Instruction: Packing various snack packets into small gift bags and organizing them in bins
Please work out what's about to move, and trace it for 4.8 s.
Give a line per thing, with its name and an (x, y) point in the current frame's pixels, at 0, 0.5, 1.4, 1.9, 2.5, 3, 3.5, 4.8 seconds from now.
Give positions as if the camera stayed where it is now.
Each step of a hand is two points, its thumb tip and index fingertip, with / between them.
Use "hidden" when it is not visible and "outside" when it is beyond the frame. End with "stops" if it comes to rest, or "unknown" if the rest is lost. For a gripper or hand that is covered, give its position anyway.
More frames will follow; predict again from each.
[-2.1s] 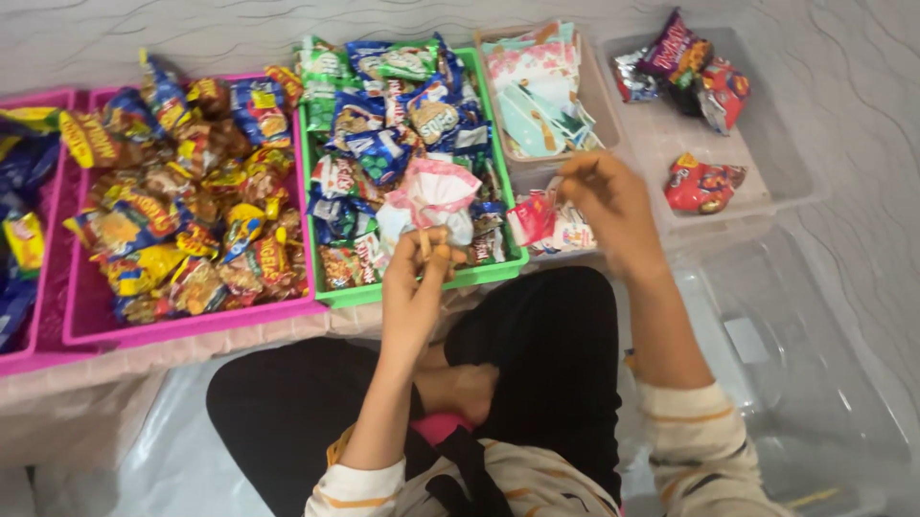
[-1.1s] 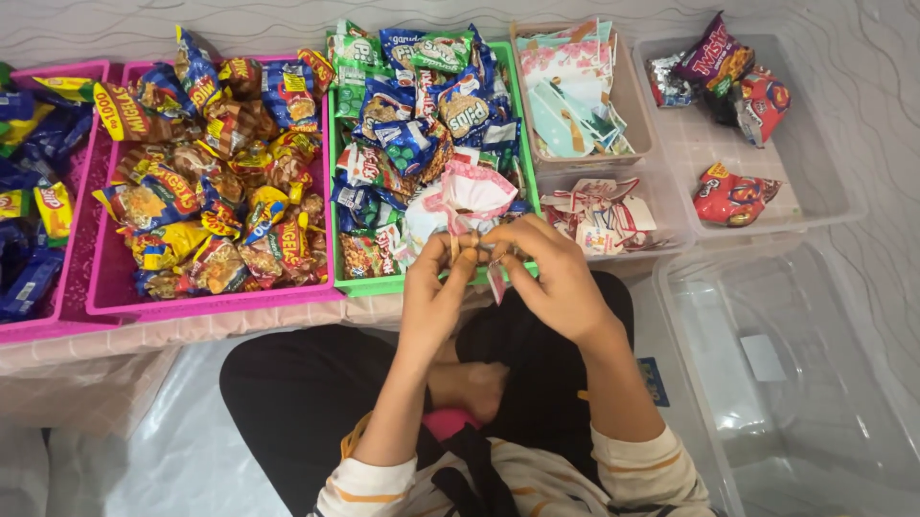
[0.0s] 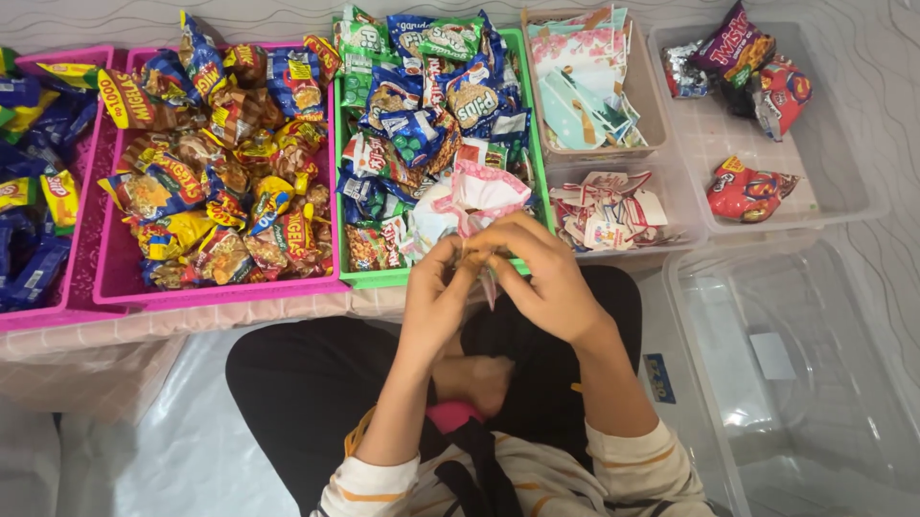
left hand: (478, 255)/(486, 248) (477, 253)/(482, 258) (482, 257)/(482, 272) (478, 253)/(480, 261) (491, 262)/(480, 255) (474, 257)/(484, 268) (491, 268)/(495, 274) (500, 254)/(495, 238)
right hand: (490, 256)/(471, 244) (493, 241)/(488, 242) (495, 249)/(505, 236) (507, 246)/(514, 234) (498, 244)/(504, 233) (488, 226)/(492, 224) (488, 250)/(492, 235) (492, 288)/(494, 284)

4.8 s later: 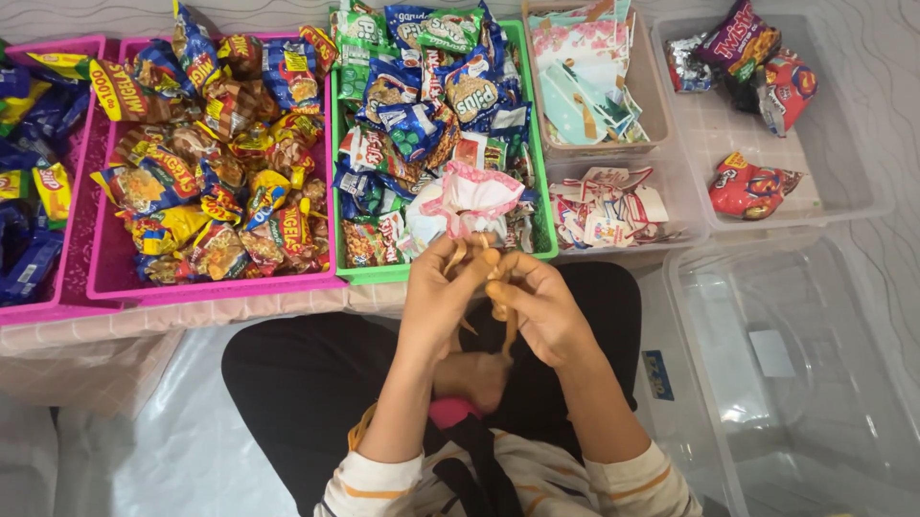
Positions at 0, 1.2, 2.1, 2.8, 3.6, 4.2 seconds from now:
floral gift bag with gold ribbon: (461, 210) (457, 209) (445, 193) (453, 174) (453, 173) (461, 172)
left hand: (498, 251)/(493, 235) (463, 265)/(472, 261) (452, 249)/(449, 238) (451, 222)/(466, 214) (459, 216)/(461, 209) (460, 207)/(467, 202)
right hand: (490, 285)/(492, 281) (479, 256)/(475, 257) (456, 232)/(448, 226) (470, 201)/(470, 199) (469, 210)/(465, 210) (482, 199)/(476, 182)

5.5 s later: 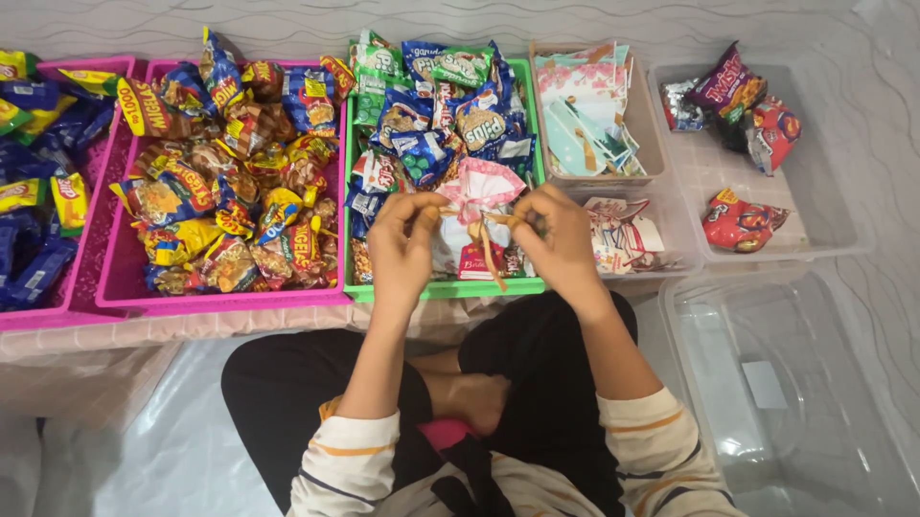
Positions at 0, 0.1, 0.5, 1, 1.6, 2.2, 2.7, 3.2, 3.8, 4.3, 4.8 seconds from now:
floral gift bag with gold ribbon: (471, 218) (470, 219) (467, 214) (474, 234) (473, 222) (517, 188) (579, 187) (856, 243) (771, 324) (757, 310) (753, 309)
red birthday gift tag: (480, 261) (479, 260) (485, 258) (502, 271) (502, 264) (527, 222) (580, 233) (810, 273) (744, 330) (732, 316) (728, 313)
left hand: (431, 207)/(445, 202) (425, 202)/(438, 197) (469, 265)/(433, 174) (482, 278)/(465, 213) (477, 272)/(455, 206) (508, 223)/(489, 168) (563, 247)/(541, 162) (565, 239)/(561, 196) (562, 242)/(563, 229) (556, 238)/(557, 231) (558, 234)/(559, 230)
right hand: (510, 222)/(516, 225) (511, 221)/(516, 223) (502, 241)/(509, 235) (504, 221)/(493, 206) (513, 246)/(516, 238) (528, 257)/(547, 159) (574, 244)/(603, 167) (792, 273)/(850, 252) (732, 335)/(762, 349) (726, 327)/(751, 332) (727, 330)/(754, 335)

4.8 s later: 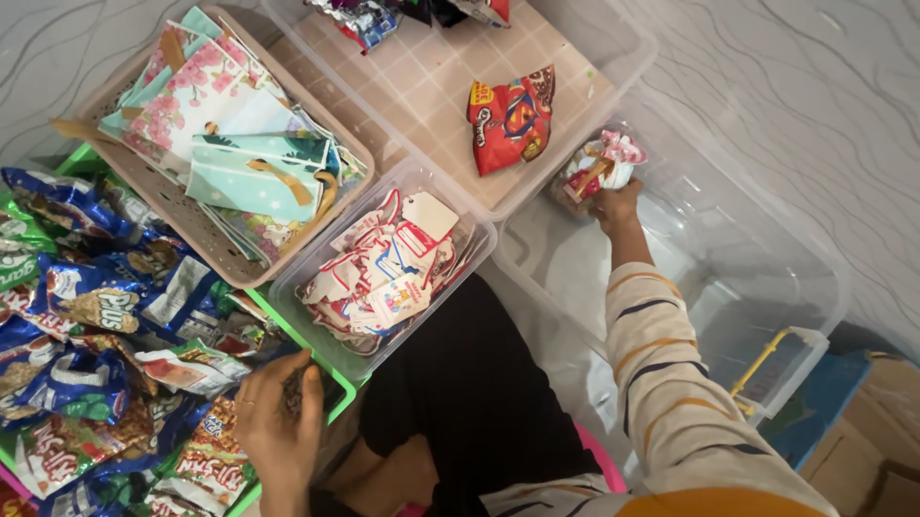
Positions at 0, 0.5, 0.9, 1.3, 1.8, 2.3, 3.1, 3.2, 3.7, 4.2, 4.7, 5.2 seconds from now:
floral gift bag with gold ribbon: (598, 171) (601, 218) stops
red birthday gift tag: (581, 187) (587, 213) stops
floral gift bag with gold ribbon: (213, 103) (213, 103) (213, 103) (213, 103) (186, 113) (23, 170) outside outside outside outside (147, 509) (126, 445)
left hand: (309, 368)/(308, 357) (308, 378)/(306, 363) (297, 387)/(294, 373) (294, 387)/(291, 377) (294, 386)/(291, 374) (285, 398)/(292, 379) outside outside outside outside (26, 509)/(40, 455) outside
right hand: (594, 192)/(619, 176) (631, 224)/(648, 200) (451, 124)/(459, 108) (254, 107)/(234, 52) (220, 78)/(225, 70) (114, 67)/(87, 70) outside outside outside outside (134, 483)/(115, 458) (522, 147)/(516, 81)

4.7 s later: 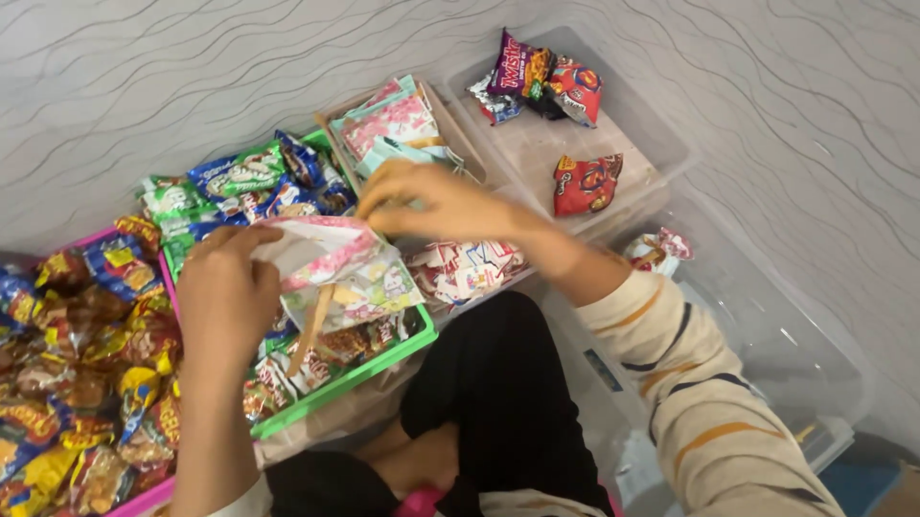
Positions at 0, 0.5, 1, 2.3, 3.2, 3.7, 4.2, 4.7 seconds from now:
floral gift bag with gold ribbon: (342, 273) (335, 244) (575, 31) (573, 154) (556, 114) (570, 139) (578, 158) (576, 184)
red snack packet: (586, 184) (585, 185) (584, 188) (611, 102) (596, 103) hidden hidden hidden
left hand: (264, 268)/(281, 243) (251, 248)/(267, 202) (491, 68)/(513, 7) (547, 153)/(549, 141) (571, 172)/(564, 184) (589, 163)/(585, 180) (544, 146)/(562, 140) (560, 161)/(573, 135)
right hand: (372, 224)/(358, 220) (593, 193)/(596, 154) (584, 197)/(581, 159) (615, 122)/(625, 81) (589, 121)/(616, 86) (583, 142)/(590, 106) (599, 141)/(580, 122) (593, 177)/(586, 184)

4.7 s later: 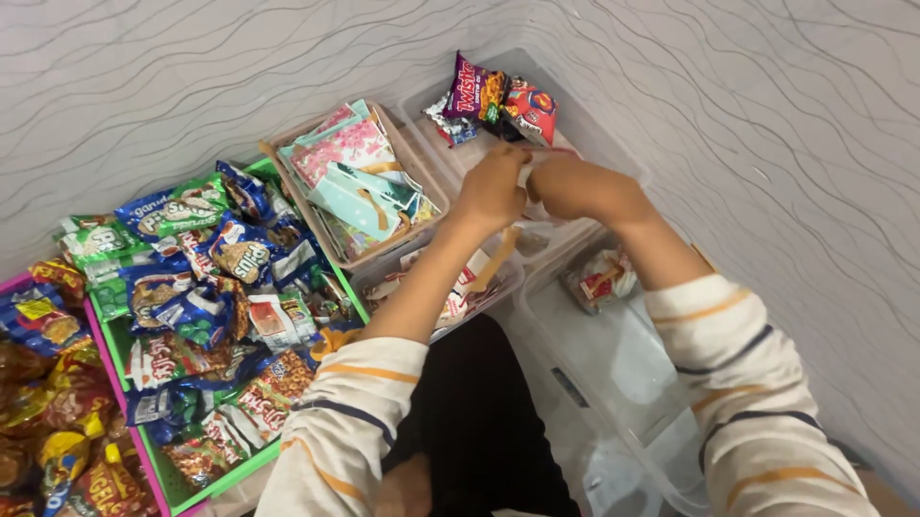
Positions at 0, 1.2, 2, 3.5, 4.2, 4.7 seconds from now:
floral gift bag with gold ribbon: (535, 213) (252, 377) (128, 425) (180, 441) outside outside
left hand: (518, 188)/(530, 163) (146, 353)/(161, 357) (9, 463)/(13, 376) (131, 444)/(139, 361) outside outside
right hand: (551, 204)/(544, 210) (205, 350)/(234, 359) (255, 265)/(266, 235) (214, 410)/(239, 412) (36, 514)/outside outside

